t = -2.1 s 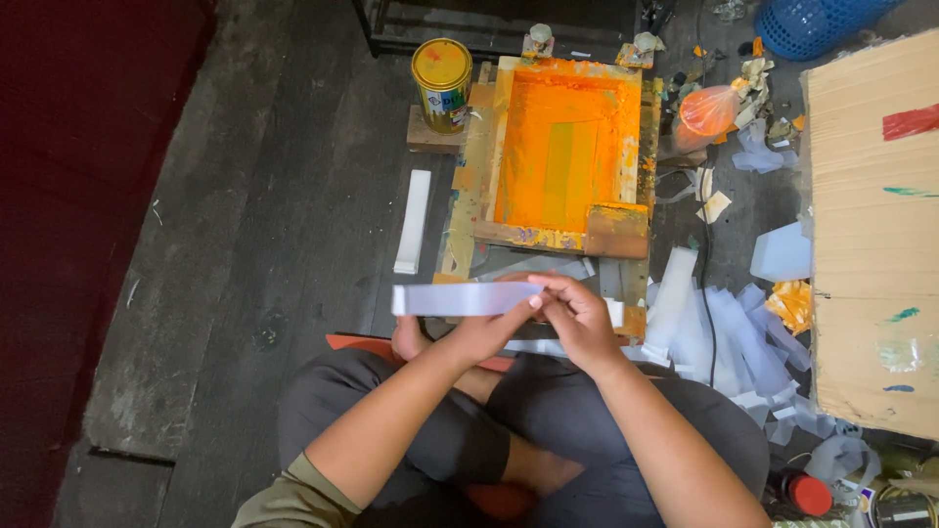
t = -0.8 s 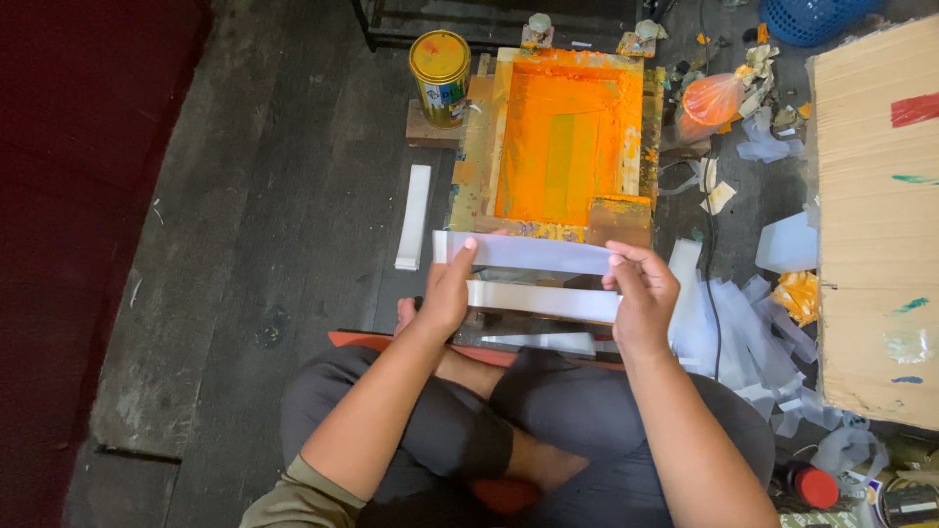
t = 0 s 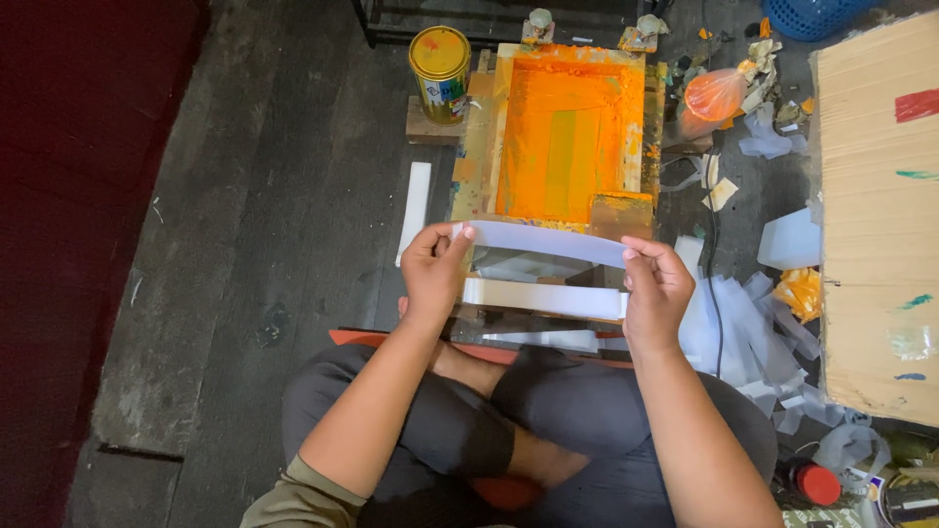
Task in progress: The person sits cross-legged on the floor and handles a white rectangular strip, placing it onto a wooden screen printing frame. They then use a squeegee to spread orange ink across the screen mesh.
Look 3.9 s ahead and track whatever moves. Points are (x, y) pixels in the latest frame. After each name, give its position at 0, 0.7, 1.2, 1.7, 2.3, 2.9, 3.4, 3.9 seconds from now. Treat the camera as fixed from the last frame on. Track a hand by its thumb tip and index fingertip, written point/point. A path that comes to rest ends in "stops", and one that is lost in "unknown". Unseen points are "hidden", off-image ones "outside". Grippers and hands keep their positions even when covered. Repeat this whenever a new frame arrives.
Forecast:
translucent white rectangular strip: (543, 239) (543, 233) (563, 239) (558, 240) (613, 304) (616, 299) (580, 278) (521, 265)
left hand: (471, 233)/(466, 232) (465, 235)/(469, 222) (478, 234)/(477, 215) (479, 237)/(473, 220) (544, 287)/(548, 269) (543, 286)/(553, 280) (476, 238)/(500, 249) (419, 239)/(436, 255)
right hand: (629, 254)/(627, 240) (631, 254)/(626, 244) (634, 251)/(647, 249) (625, 255)/(646, 223) (561, 291)/(550, 247) (574, 285)/(545, 263) (597, 278)/(564, 257) (604, 270)/(572, 252)

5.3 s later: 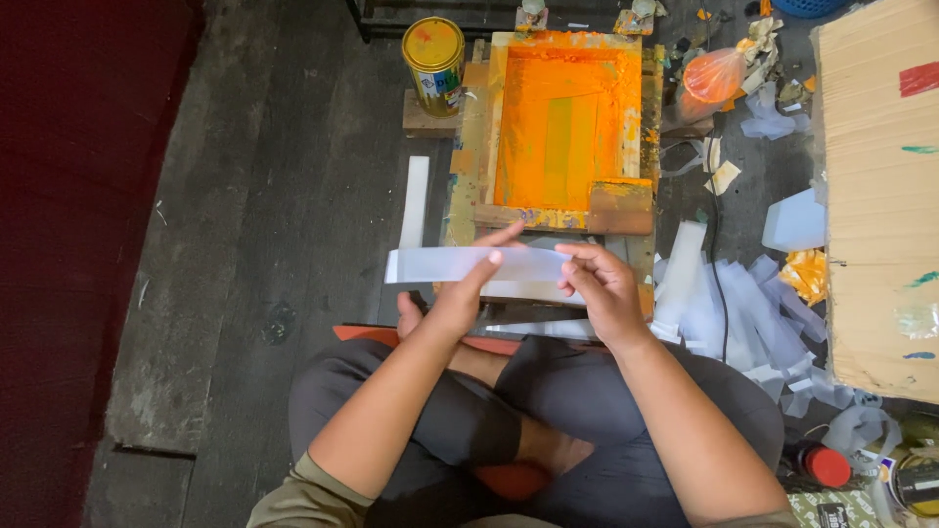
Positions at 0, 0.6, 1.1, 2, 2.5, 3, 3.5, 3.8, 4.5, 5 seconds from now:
translucent white rectangular strip: (478, 264) (481, 286) (499, 270) (571, 236) (574, 229) (559, 226) (559, 227) (560, 228) (613, 268) (607, 277)
left hand: (497, 254)/(517, 222) (551, 282)/(559, 276) (519, 264)/(519, 263) (504, 241)/(513, 244) (498, 238)/(500, 228) (471, 233)/(478, 228) (468, 234)/(467, 213) (469, 234)/(466, 212) (524, 272)/(526, 245) (541, 299)/(551, 271)
right hand: (567, 266)/(561, 247) (547, 286)/(537, 259) (583, 258)/(577, 240) (656, 232)/(651, 219) (661, 233)/(657, 219) (654, 236)/(644, 225) (632, 237)/(649, 220) (638, 243)/(649, 206) (585, 268)/(570, 223) (557, 280)/(540, 250)

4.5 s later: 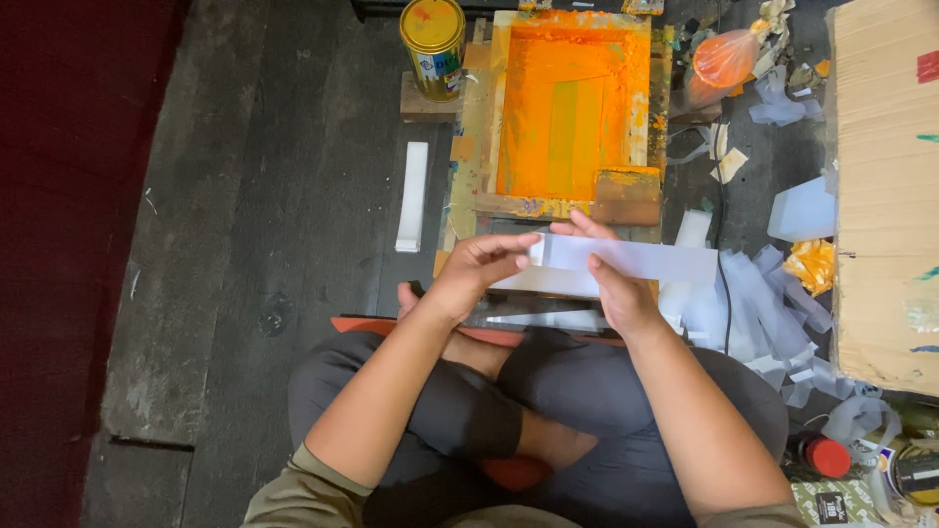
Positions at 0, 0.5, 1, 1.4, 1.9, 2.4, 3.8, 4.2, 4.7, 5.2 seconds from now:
translucent white rectangular strip: (622, 258) (616, 268) (618, 266) (624, 266) (637, 263) (632, 262) (527, 226) (518, 224) (507, 237) (480, 263)
left hand: (530, 262)/(532, 234) (548, 291)/(558, 261) (543, 279)/(554, 261) (539, 264)/(540, 258) (542, 265)/(543, 262) (549, 287)/(556, 273) (457, 211)/(445, 219) (445, 209)/(426, 221) (473, 220)/(494, 197) (559, 271)/(565, 254)
right hand: (593, 258)/(577, 212) (565, 270)/(546, 239) (568, 266)/(549, 253) (573, 262)/(553, 245) (580, 253)/(554, 244) (589, 253)/(559, 247) (600, 241)/(578, 227) (595, 239)/(593, 226) (594, 244)/(594, 231) (550, 277)/(559, 255)

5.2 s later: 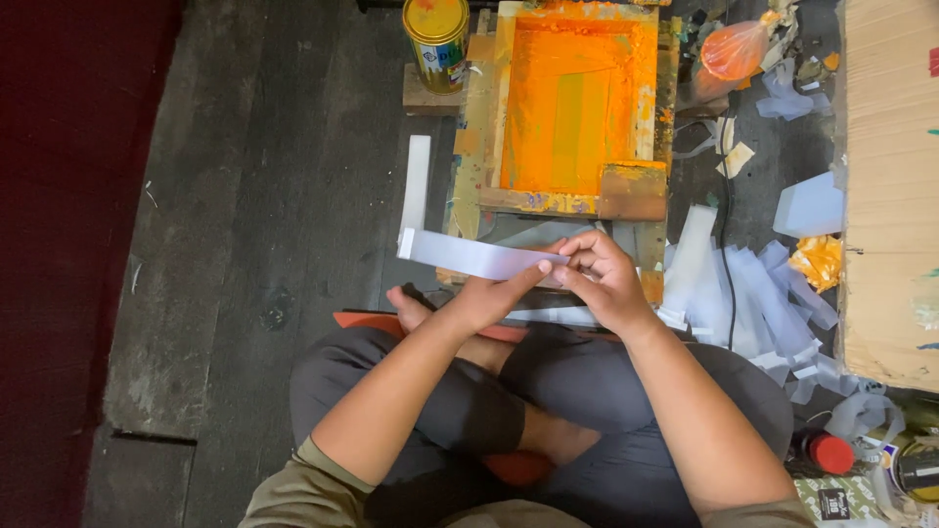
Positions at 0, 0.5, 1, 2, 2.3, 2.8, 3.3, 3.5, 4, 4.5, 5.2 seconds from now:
translucent white rectangular strip: (483, 258) (482, 257) (516, 235) (532, 216) (537, 216) (541, 223) (563, 220) (575, 220) (601, 227) (600, 245) (585, 275)
left hand: (563, 267)/(569, 250) (553, 252)/(555, 244) (509, 219)/(518, 217) (459, 199)/(457, 183) (464, 200)/(465, 186) (470, 203)/(470, 188) (487, 212)/(485, 200) (502, 228)/(500, 211) (530, 266)/(532, 247) (545, 301)/(555, 282) (568, 343)/(579, 325)
right hand: (554, 273)/(563, 250) (561, 268)/(570, 240) (592, 243)/(599, 217) (606, 237)/(607, 212) (610, 234)/(606, 223) (582, 249)/(582, 244) (606, 234)/(606, 235) (620, 225)/(619, 228) (642, 219)/(644, 221) (635, 219)/(638, 219) (606, 229)/(611, 228)

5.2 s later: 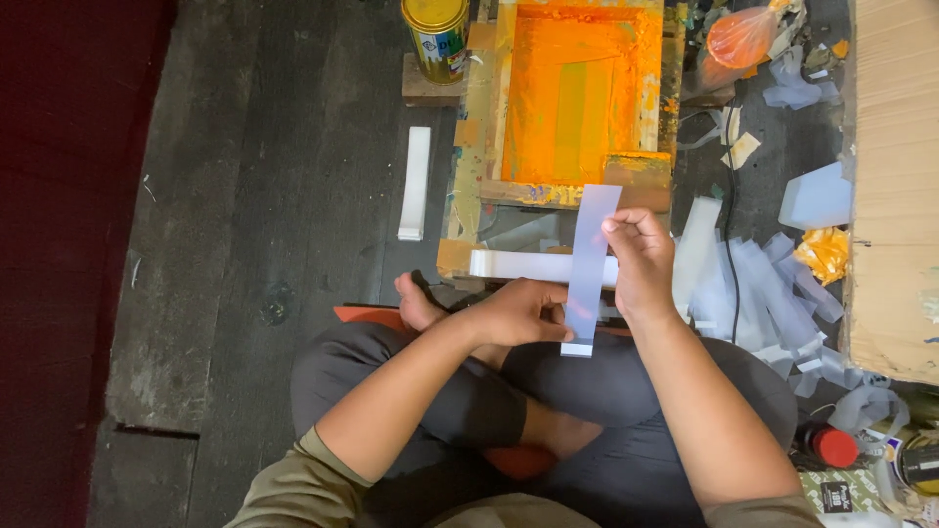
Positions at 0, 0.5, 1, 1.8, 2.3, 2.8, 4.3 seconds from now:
translucent white rectangular strip: (588, 268) (572, 267) (562, 289) (564, 303) (568, 151) (561, 138) (578, 156)
wooden screen printing frame with orange ink: (575, 95) (575, 95) (575, 95) (573, 95) (593, 36) (589, 35) (587, 47)
wooden squeegee: (640, 180) (640, 180) (640, 180) (641, 183) (722, 82) (738, 54) (718, 82)
left hand: (571, 337)/(582, 319) (564, 325)/(556, 320) (549, 346)/(556, 329) (552, 348)/(573, 313) (545, 200)/(549, 162) (574, 237)/(567, 197) (585, 237)/(575, 217)
right hand: (610, 222)/(615, 220) (628, 219)/(614, 187) (605, 222)/(617, 177) (606, 201)/(620, 170) (648, 117)/(695, 75) (650, 96)/(715, 50) (641, 130)/(703, 69)

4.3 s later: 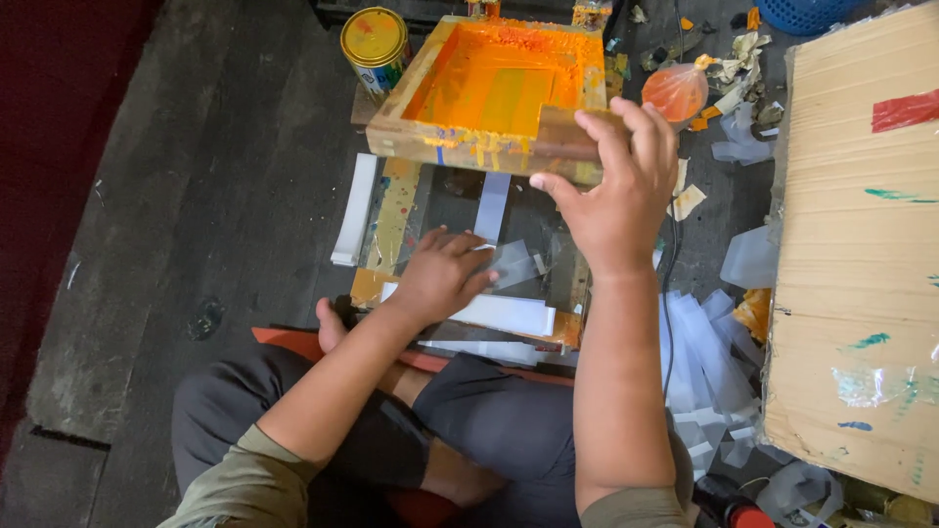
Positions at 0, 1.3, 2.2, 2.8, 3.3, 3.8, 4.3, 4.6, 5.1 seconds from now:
wooden screen printing frame with orange ink: (499, 88) (510, 140) stops
wooden squeegee: (578, 135) (546, 225) (536, 196) (510, 165) (491, 211) (517, 144) (501, 177) (485, 217) (509, 141)
left hand: (495, 276)/(492, 254) (460, 249)/(414, 171) (459, 250)/(425, 190) (466, 162)/(438, 116) (438, 259)/(420, 210) (459, 188)/(438, 147) (455, 191)/(434, 148) (438, 248)/(420, 203) (457, 186)/(439, 142)
right hand: (533, 175)/(582, 120) (524, 269)/(518, 182) (538, 211)/(515, 196) (510, 179)/(492, 141) (494, 231)/(483, 220) (527, 160)/(505, 129) (510, 188)/(490, 165) (495, 237)/(471, 219) (525, 156)/(497, 125)

